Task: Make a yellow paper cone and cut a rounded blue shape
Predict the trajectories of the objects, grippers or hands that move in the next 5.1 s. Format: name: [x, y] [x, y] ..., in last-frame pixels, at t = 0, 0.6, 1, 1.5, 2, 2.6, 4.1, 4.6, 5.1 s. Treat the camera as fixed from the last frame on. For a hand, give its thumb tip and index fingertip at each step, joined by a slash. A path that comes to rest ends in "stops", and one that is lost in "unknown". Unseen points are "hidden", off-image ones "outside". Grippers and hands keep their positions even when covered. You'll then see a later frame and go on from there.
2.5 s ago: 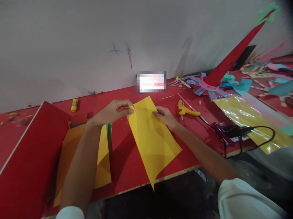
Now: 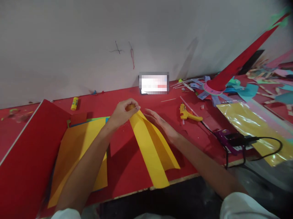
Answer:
yellow paper sheet: [152, 146] [155, 137] [154, 137] [156, 139] [159, 144] [157, 144] [156, 139] [156, 142] [156, 145]
left hand: [141, 107]/[137, 109] [136, 106]/[136, 100] [136, 109]/[137, 99] [139, 109]/[138, 102] [145, 110]/[143, 102] [141, 107]/[140, 101] [137, 106]/[138, 99] [138, 109]/[141, 100] [139, 108]/[141, 102]
right hand: [157, 115]/[146, 110] [150, 128]/[145, 112] [154, 124]/[144, 111] [150, 127]/[145, 112] [149, 131]/[145, 114] [152, 127]/[144, 115] [148, 131]/[144, 114] [149, 132]/[143, 115] [151, 129]/[143, 115]

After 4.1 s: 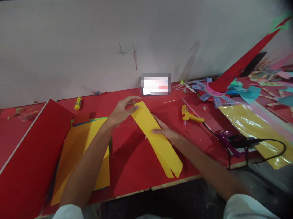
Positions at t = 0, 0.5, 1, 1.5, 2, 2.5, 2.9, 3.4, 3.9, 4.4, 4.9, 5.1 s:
yellow paper sheet: [157, 139] [158, 143] [158, 146] [158, 146] [159, 148] [159, 147] [158, 147] [155, 147] [157, 145] stops
left hand: [140, 106]/[141, 100] [141, 110]/[143, 100] [142, 108]/[143, 103] [143, 107]/[142, 101] [144, 111]/[145, 103] [142, 108]/[139, 112] [137, 107]/[135, 111] [139, 108]/[137, 112] [144, 110]/[137, 115] [144, 111]/[142, 115] [143, 114]/[146, 111] [143, 116]/[147, 109]
right hand: [151, 132]/[146, 115] [151, 132]/[145, 115] [153, 129]/[145, 116] [151, 132]/[145, 116] [150, 135]/[145, 117] [151, 135]/[145, 117] [150, 133]/[146, 112] [146, 139]/[142, 115] [149, 134]/[147, 111] stops

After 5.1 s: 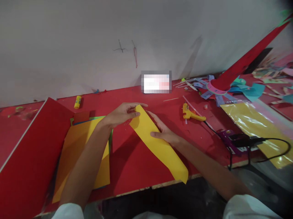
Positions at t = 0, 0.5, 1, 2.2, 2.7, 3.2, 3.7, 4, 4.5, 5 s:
yellow paper sheet: [159, 144] [156, 142] [152, 137] [151, 142] [150, 144] [156, 144] [155, 148] [142, 147] [148, 145] [150, 145]
left hand: [143, 115]/[147, 107] [142, 110]/[144, 108] [138, 102]/[132, 109] [139, 101]/[136, 109] [145, 107]/[137, 112] [150, 108]/[145, 100] [138, 109]/[139, 105] [134, 101]/[134, 102] [131, 108]/[136, 104] [133, 116]/[132, 115]
right hand: [150, 133]/[146, 111] [148, 133]/[144, 113] [153, 134]/[144, 111] [147, 129]/[147, 109] [153, 123]/[148, 109] [155, 116]/[155, 108] [169, 106]/[155, 104] [153, 118]/[152, 115] [155, 116]/[155, 115] [158, 115]/[161, 118]

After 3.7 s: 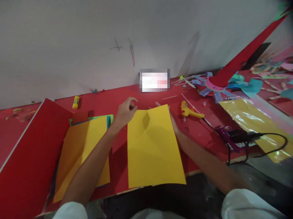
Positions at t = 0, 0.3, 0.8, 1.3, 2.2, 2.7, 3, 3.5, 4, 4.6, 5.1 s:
yellow paper sheet: [154, 146] [141, 146] [147, 144] [149, 143] [146, 147] [144, 146] [146, 147] [147, 153] [149, 154] [149, 147] [147, 152]
left hand: [136, 107]/[137, 104] [132, 99]/[132, 101] [129, 107]/[134, 103] [131, 115]/[131, 114] [126, 111]/[125, 115] [126, 115]/[121, 119] [143, 112]/[137, 115] [150, 110]/[144, 117] [148, 111]/[141, 117] [141, 107]/[135, 105] [147, 110]/[140, 108]
right hand: [167, 104]/[154, 103] [151, 117]/[151, 113] [153, 114]/[154, 113] [156, 113]/[160, 116] [153, 114]/[154, 115] [152, 114]/[154, 117] [154, 114]/[155, 119] [155, 121]/[145, 115] [154, 122]/[145, 117] [149, 120]/[145, 112] [148, 120]/[145, 121]

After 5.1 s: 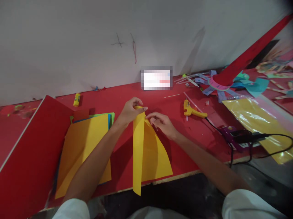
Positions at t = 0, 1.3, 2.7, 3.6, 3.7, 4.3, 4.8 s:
yellow paper sheet: [148, 151] [156, 155] [152, 149] [153, 152] [152, 145] [157, 143] [160, 143]
left hand: [149, 109]/[141, 106] [148, 112]/[150, 105] [143, 106]/[144, 97] [148, 104]/[146, 101] [146, 102]/[143, 100] [142, 103]/[140, 99] [135, 115]/[141, 97]
right hand: [150, 118]/[146, 119] [153, 115]/[158, 118] [150, 117]/[153, 120] [142, 123]/[141, 119] [149, 112]/[142, 116] [146, 132]/[142, 119] [149, 134]/[140, 120]

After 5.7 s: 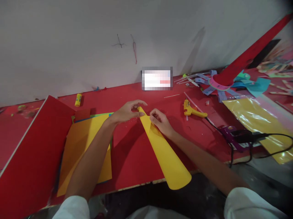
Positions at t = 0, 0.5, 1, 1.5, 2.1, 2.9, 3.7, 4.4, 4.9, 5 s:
yellow paper sheet: [164, 150] [164, 147] [167, 145] [164, 145] [166, 145] [165, 143] [162, 136] [163, 136] [161, 130] [155, 126]
left hand: [145, 114]/[147, 106] [145, 109]/[146, 105] [145, 110]/[146, 104] [144, 110]/[146, 103] [142, 106]/[144, 102] [142, 109]/[142, 107] [141, 105]/[139, 103] [142, 103]/[140, 101] [140, 102]/[137, 99] [136, 99]/[132, 97]
right hand: [148, 116]/[152, 119] [149, 117]/[152, 121] [151, 115]/[154, 120] [151, 117]/[155, 120] [152, 117]/[155, 120] [150, 119]/[153, 121] [153, 112]/[147, 115] [151, 115]/[151, 118] [156, 110]/[155, 115] [159, 108]/[158, 114]

